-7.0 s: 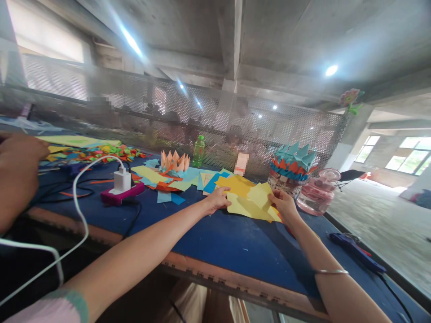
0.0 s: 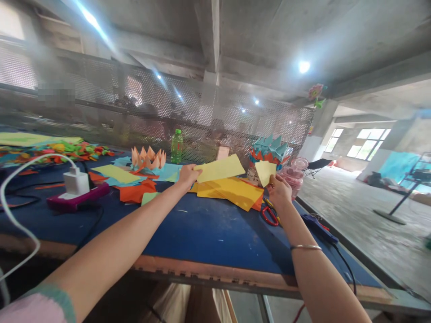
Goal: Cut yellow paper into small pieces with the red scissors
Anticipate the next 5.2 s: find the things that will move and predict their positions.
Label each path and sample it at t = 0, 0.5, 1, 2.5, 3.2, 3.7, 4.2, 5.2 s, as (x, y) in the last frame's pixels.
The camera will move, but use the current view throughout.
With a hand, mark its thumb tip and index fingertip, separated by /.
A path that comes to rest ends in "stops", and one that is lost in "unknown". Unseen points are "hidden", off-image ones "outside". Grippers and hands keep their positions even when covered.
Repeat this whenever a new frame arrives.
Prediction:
long yellow paper strip: (220, 169) (214, 164) (216, 191) (214, 191) (221, 194) (240, 198) stops
small yellow paper square: hidden (241, 197) hidden (244, 185) (224, 187) (225, 194) stops
left hand: (204, 172)/(203, 171) (194, 167)/(195, 166) (202, 184)/(201, 181) (200, 180)/(202, 184) (209, 182)/(216, 180) (225, 189)/(230, 190) (222, 193)/(227, 191) unknown

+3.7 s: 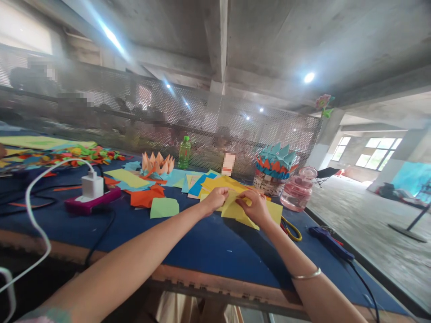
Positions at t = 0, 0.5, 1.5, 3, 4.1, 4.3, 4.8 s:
right hand: (238, 200)/(238, 201) (241, 197)/(242, 197) (242, 195)/(242, 197) (242, 194)/(243, 192) (238, 197)/(236, 198) (239, 195)/(236, 195) (251, 194)/(239, 184)

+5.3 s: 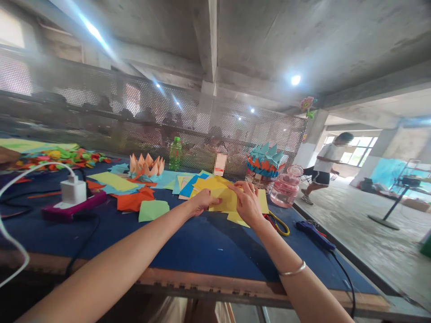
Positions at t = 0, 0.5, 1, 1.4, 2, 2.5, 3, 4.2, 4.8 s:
long yellow paper strip: (233, 199) (228, 189) (223, 182) (218, 174) (224, 172) (228, 175) (228, 177) (230, 176) (229, 183)
red scissors: (272, 222) (272, 222) (266, 217) (249, 199) (223, 204) (215, 203) (218, 204) (224, 205) (224, 206)
left hand: (227, 202)/(226, 195) (218, 193)/(216, 189) (214, 188)/(212, 184) (211, 180)/(208, 178) (216, 180)/(213, 177) (219, 183)/(217, 180) (219, 183)/(217, 181) (220, 183)/(218, 180) (223, 188)/(222, 185)
right hand: (241, 195)/(227, 185) (263, 197)/(261, 197) (271, 223)/(271, 219) (248, 202)/(249, 194) (228, 196)/(228, 204) (230, 193)/(229, 202) (229, 195)/(229, 204) (229, 196)/(230, 203) (230, 196)/(230, 206)

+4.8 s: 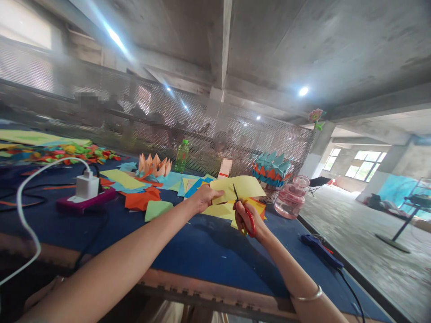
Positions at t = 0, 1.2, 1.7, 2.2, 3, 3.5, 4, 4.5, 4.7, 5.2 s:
long yellow paper strip: (236, 188) (237, 188) (242, 193) (235, 193) (227, 194) (228, 198) (228, 198) (222, 195) (220, 195) (213, 196)
red scissors: (244, 213) (244, 213) (245, 212) (244, 213) (244, 214) (246, 215) (246, 215) (261, 212) (269, 229) (269, 230)
left hand: (230, 193)/(228, 190) (230, 194)/(229, 190) (233, 198)/(233, 191) (233, 198)/(232, 193) (232, 198)/(232, 191) (235, 202)/(234, 196) (235, 202)/(234, 196) (227, 198)/(226, 194) (227, 198)/(224, 194) (218, 201)/(216, 195)
right hand: (237, 202)/(235, 212) (237, 202)/(237, 211) (240, 200)/(237, 213) (239, 200)/(237, 211) (237, 203)/(236, 212) (240, 200)/(240, 218) (240, 199)/(242, 214) (254, 208)/(258, 210) (270, 225)/(271, 224) (233, 239)/(235, 222)

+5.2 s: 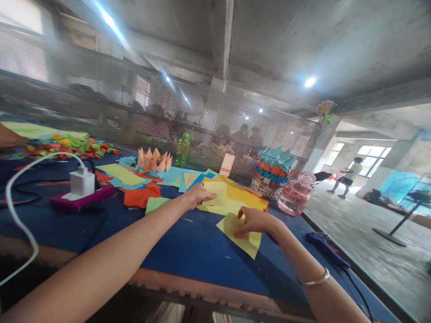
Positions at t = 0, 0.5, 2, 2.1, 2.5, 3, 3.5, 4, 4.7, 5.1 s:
long yellow paper strip: (215, 193) (214, 199) hidden (220, 192) (216, 185) (220, 190) (224, 190) stops
yellow paper rectangle: (239, 234) (242, 232) (255, 216) (253, 197) (241, 182) (256, 185) (246, 186) (242, 190) (237, 194) (239, 196)
right hand: (236, 238)/(237, 219) (246, 227)/(243, 206) (256, 211)/(261, 212) (259, 197)/(259, 198) (243, 184)/(246, 190) (256, 190)/(258, 194) (237, 194)/(239, 194) (240, 192)/(236, 193) (232, 198)/(235, 194) (234, 197)/(236, 195)

